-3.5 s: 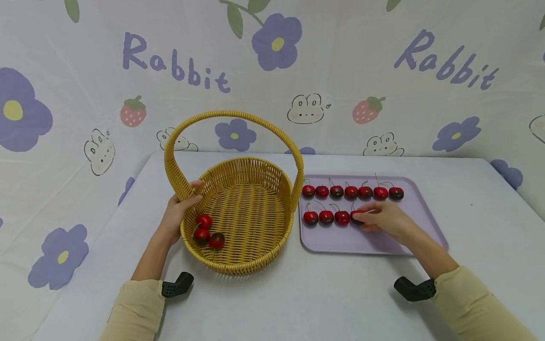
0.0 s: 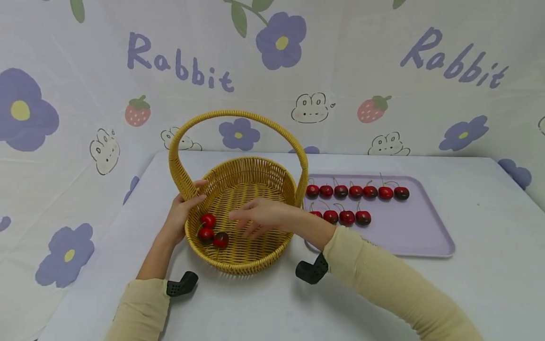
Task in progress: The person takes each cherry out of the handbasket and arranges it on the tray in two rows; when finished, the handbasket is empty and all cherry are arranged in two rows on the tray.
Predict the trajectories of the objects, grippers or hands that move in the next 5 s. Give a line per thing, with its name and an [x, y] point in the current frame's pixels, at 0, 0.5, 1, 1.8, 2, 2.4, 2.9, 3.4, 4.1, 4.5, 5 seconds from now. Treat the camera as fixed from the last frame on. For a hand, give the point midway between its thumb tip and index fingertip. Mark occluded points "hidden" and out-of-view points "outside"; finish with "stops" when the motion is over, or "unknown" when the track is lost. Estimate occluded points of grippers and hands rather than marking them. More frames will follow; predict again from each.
red cherry: [221, 241] [221, 241] [218, 244] [218, 242] [223, 235] [236, 219] [251, 216] [264, 219] [291, 221] [316, 222] [348, 223]
right hand: [240, 214] [228, 219] [224, 235] [226, 238] [231, 233] [242, 217] [256, 213] [269, 213] [294, 215] [317, 215] [345, 218]

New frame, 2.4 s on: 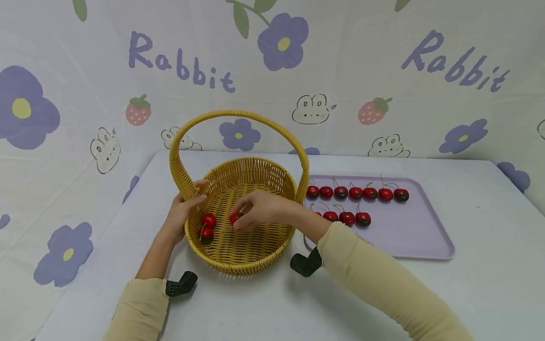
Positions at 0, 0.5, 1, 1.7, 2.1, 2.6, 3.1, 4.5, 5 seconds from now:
red cherry: [236, 220] [251, 217] [264, 220] [292, 222] [316, 223] [348, 225] [379, 219] stops
right hand: [242, 218] [256, 213] [269, 214] [294, 216] [317, 216] [345, 220] [373, 211] stops

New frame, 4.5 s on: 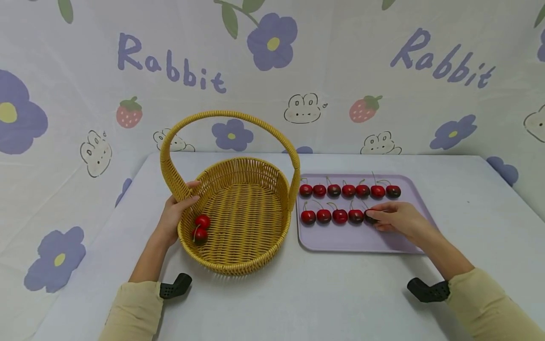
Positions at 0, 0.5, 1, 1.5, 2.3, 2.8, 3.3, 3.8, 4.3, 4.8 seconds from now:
right hand: [364, 208] [366, 206] [366, 207] [368, 206] [379, 188] [349, 192] [306, 198] [267, 205] [238, 208] [219, 219]

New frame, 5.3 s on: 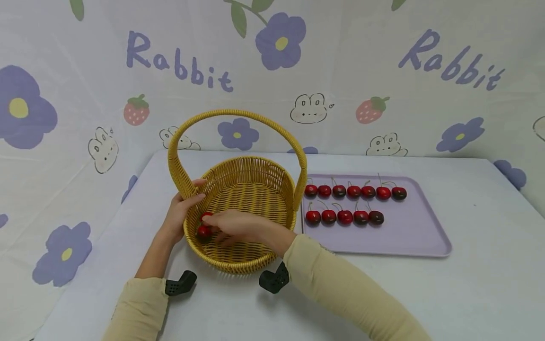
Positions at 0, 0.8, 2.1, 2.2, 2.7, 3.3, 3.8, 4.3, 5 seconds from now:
red cherry: [204, 232] [213, 249] [222, 254] [224, 253] [230, 253] [242, 236] [273, 225] [315, 224] [379, 221]
right hand: [216, 220] [218, 235] [229, 241] [229, 239] [235, 245] [247, 230] [274, 220] [316, 216] [372, 216]

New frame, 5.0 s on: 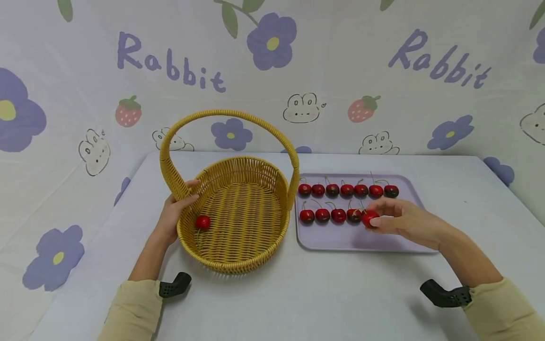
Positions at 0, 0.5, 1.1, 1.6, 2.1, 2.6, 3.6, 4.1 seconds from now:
red cherry: [371, 219] [384, 216] [389, 215] [385, 215] stops
right hand: [365, 214] [378, 208] [378, 208] [376, 208] [378, 205] [379, 203] [371, 193] [332, 198]

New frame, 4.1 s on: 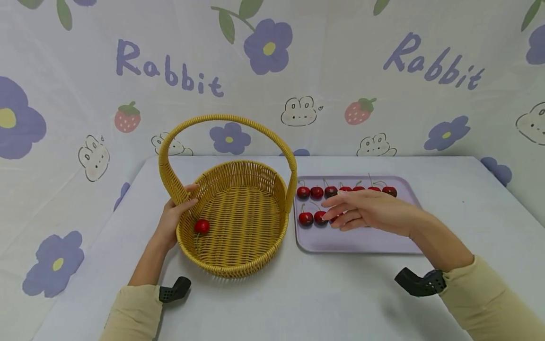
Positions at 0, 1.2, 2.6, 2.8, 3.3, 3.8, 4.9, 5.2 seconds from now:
red cherry: [202, 227] [202, 227] [200, 226] [198, 227] [193, 228] [204, 214] [251, 214] [267, 224]
right hand: [330, 200] [246, 202] [212, 215] [208, 218] [201, 220] [211, 206] [254, 208] [271, 217]

